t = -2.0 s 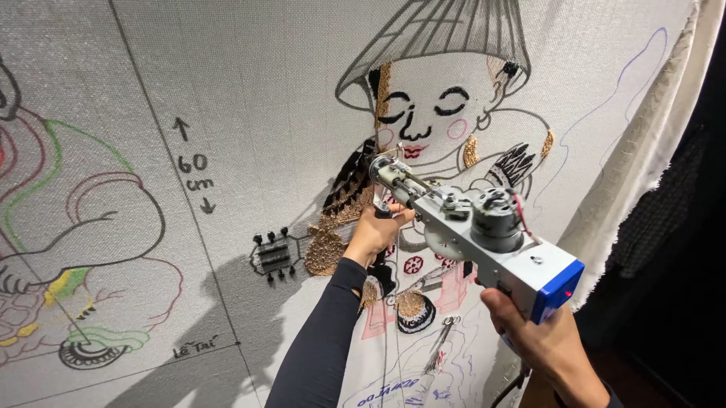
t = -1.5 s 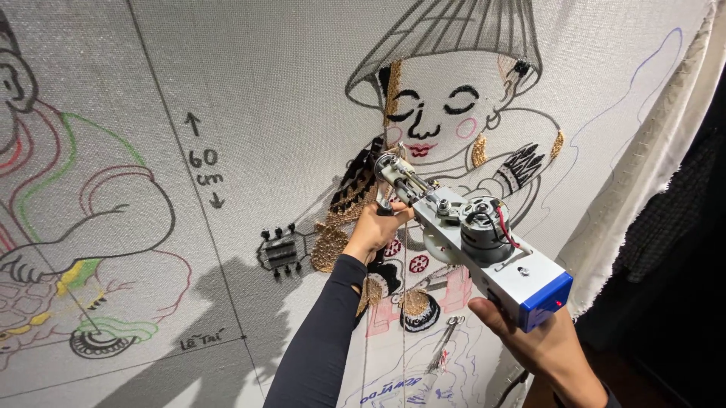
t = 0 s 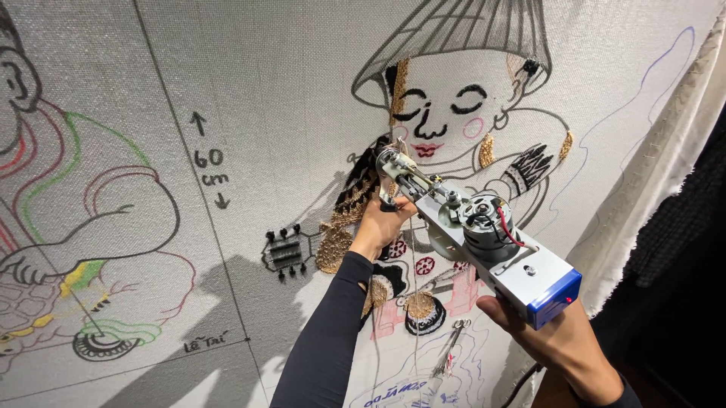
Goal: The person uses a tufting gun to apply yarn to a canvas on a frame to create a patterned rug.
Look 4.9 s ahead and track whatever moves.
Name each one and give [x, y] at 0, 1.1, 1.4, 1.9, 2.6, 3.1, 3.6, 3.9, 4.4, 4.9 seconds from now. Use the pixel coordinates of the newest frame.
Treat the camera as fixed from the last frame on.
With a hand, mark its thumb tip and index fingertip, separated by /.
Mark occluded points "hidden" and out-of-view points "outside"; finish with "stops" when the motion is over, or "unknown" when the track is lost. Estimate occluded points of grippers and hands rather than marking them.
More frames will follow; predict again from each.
silver and blue tufting gun: [481, 246] [535, 241] [549, 250] [535, 252] [524, 250] [478, 252] stops
left hand: [415, 209]/[412, 207] [435, 215]/[441, 215] [436, 221]/[442, 217] [436, 228]/[432, 233] [433, 229]/[425, 232] [410, 220]/[399, 220] [409, 221]/[403, 222] [412, 217]/[398, 221] [411, 216]/[407, 214] [409, 220]/[410, 212]
right hand: [477, 301]/[494, 269] [590, 289]/[531, 284] [614, 304]/[539, 290] [586, 296]/[524, 294] [567, 290]/[511, 295] [482, 292]/[467, 299] [491, 294]/[467, 304] [490, 294]/[472, 303] [486, 297]/[479, 301] [485, 313]/[500, 281]

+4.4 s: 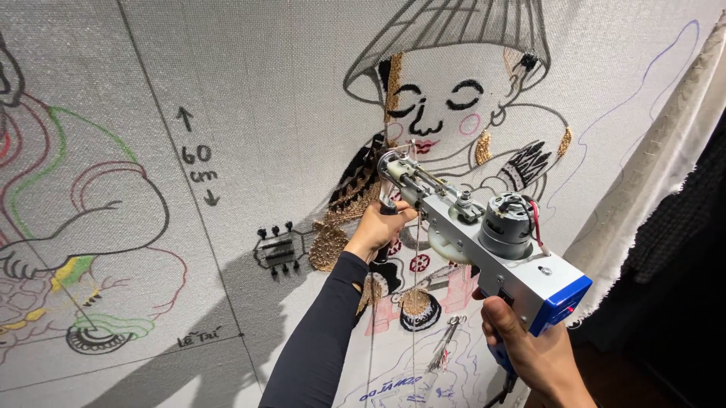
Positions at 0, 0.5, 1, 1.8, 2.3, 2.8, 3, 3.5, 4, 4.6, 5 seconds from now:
silver and blue tufting gun: [485, 247] [485, 249] [477, 245] [476, 241] [490, 236] [588, 255] [597, 260] [578, 266] [573, 269] [566, 275] [561, 278]
left hand: [414, 213]/[410, 211] [412, 217]/[414, 209] [415, 211]/[404, 208] [412, 207]/[415, 203] [414, 208]/[415, 199] [460, 228]/[467, 231] [465, 230]/[471, 228] [387, 166]/[375, 161] [392, 166]/[379, 162] [383, 172]/[377, 165] [384, 165]/[380, 163]
right hand: [489, 296]/[481, 300] [488, 312]/[504, 280] [478, 308]/[498, 287] [477, 307]/[499, 286] [497, 304]/[515, 259] [670, 317]/[566, 297] [678, 327]/[567, 301] [647, 326]/[565, 309] [648, 335]/[573, 303] [636, 336]/[561, 323] [628, 340]/[556, 329]

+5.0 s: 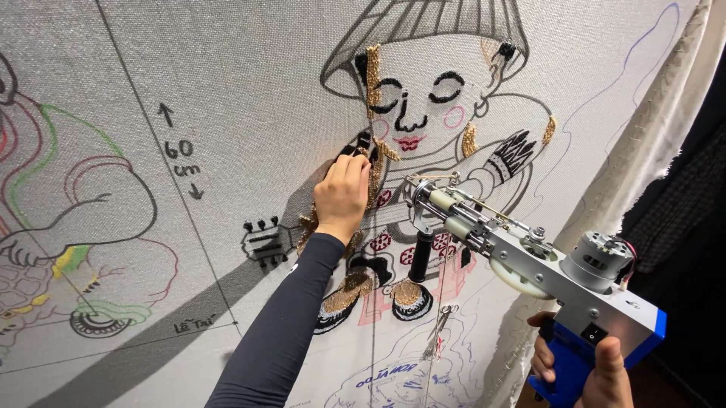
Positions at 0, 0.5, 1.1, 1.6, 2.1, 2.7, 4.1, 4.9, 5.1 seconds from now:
silver and blue tufting gun: [544, 272] [545, 275] [538, 276] [539, 277] [539, 281] [541, 282] [538, 288] stops
left hand: [368, 166]/[364, 163] [376, 176]/[364, 168] [367, 159]/[360, 149] [365, 155]/[360, 153] [374, 166]/[358, 152] [378, 167]/[366, 162] [352, 152]/[350, 155] [353, 152]/[351, 154] [358, 157]/[353, 156]
right hand: [606, 331]/[542, 322] [604, 331]/[556, 308] [600, 333]/[537, 327] [598, 333]/[535, 330] [602, 336]/[536, 333] [603, 336]/[536, 334] [601, 344]/[536, 339] stops

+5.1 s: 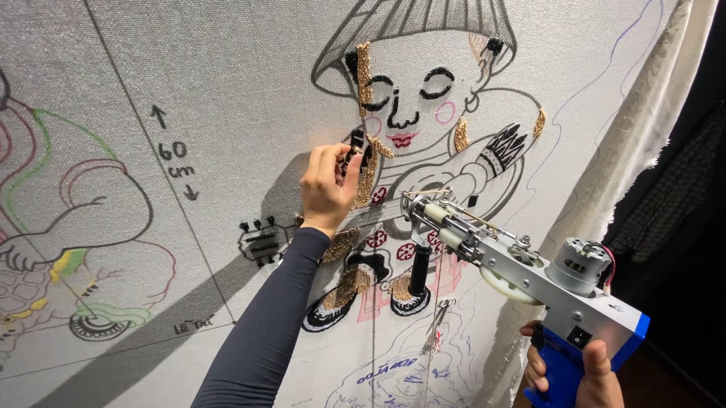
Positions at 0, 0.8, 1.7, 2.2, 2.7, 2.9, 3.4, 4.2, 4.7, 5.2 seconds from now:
silver and blue tufting gun: [531, 280] [529, 280] [533, 282] [532, 282] [532, 281] [527, 285] [530, 284] [525, 275] [524, 268] [520, 243]
left hand: [351, 154]/[346, 152] [368, 171]/[356, 168] [362, 172]/[357, 173] [356, 157]/[352, 158] [368, 155]/[354, 150] [357, 150]/[353, 151] [362, 176]/[341, 167] [351, 171]/[348, 164] [374, 213]/[358, 217] [421, 232]/[422, 224]
right hand: [599, 336]/[529, 333] [591, 332]/[530, 334] [599, 339]/[530, 336] [598, 338]/[529, 335] [600, 339]/[529, 335] [595, 339]/[528, 337] [593, 340]/[528, 336] [601, 334]/[527, 330] [594, 325]/[526, 325] [594, 309]/[515, 303]

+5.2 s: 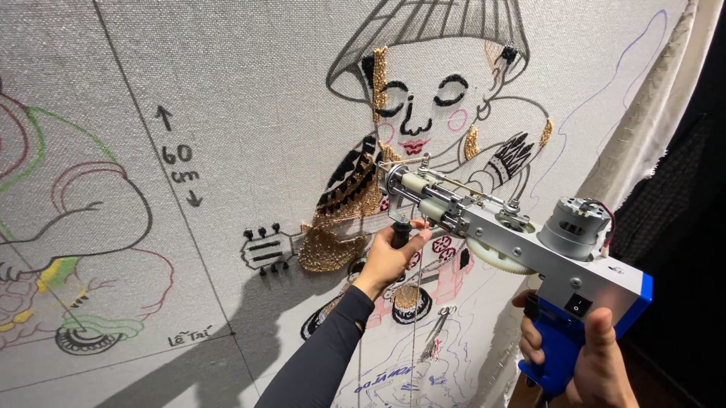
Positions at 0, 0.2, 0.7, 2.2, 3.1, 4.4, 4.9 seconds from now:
silver and blue tufting gun: [526, 247] [528, 246] [514, 238] [463, 245] [461, 241] [467, 237] [467, 235]
left hand: [428, 236]/[427, 228] [428, 233]/[428, 232] [425, 227]/[422, 228] [401, 218]/[390, 214] [398, 211]/[389, 205] [401, 208]/[391, 203] [400, 204]/[391, 196]
right hand: [604, 309]/[522, 306] [604, 306]/[522, 306] [581, 293]/[511, 299] [450, 288]/[455, 298] [449, 287]/[451, 294] [452, 281]/[450, 292] [453, 281]/[452, 289]

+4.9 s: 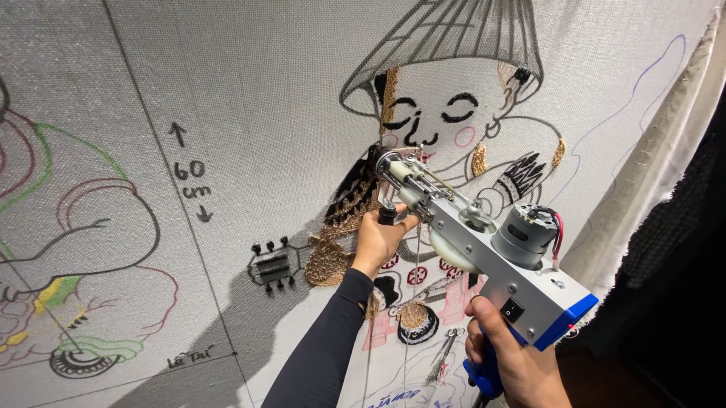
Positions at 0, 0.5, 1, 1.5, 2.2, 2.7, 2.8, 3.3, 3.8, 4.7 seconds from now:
silver and blue tufting gun: [488, 254] [496, 256] [549, 275] [543, 279] [541, 280] [538, 280] [536, 279] [530, 273] [505, 264] [488, 268]
left hand: [415, 218]/[405, 209] [415, 219]/[406, 211] [445, 241]/[449, 238] [442, 246]/[439, 237] [379, 174]/[375, 177] [397, 213]/[393, 215] [409, 226]/[403, 228] [439, 250]/[434, 242] [428, 237]/[422, 241] [415, 238]/[399, 243]
right hand: [476, 304]/[474, 312] [484, 304]/[476, 307] [569, 330]/[531, 323] [563, 332]/[531, 328] [560, 334]/[529, 328] [555, 331]/[526, 332] [556, 329]/[524, 332] [545, 327]/[531, 328] [507, 313]/[492, 315] [484, 316]/[467, 327]

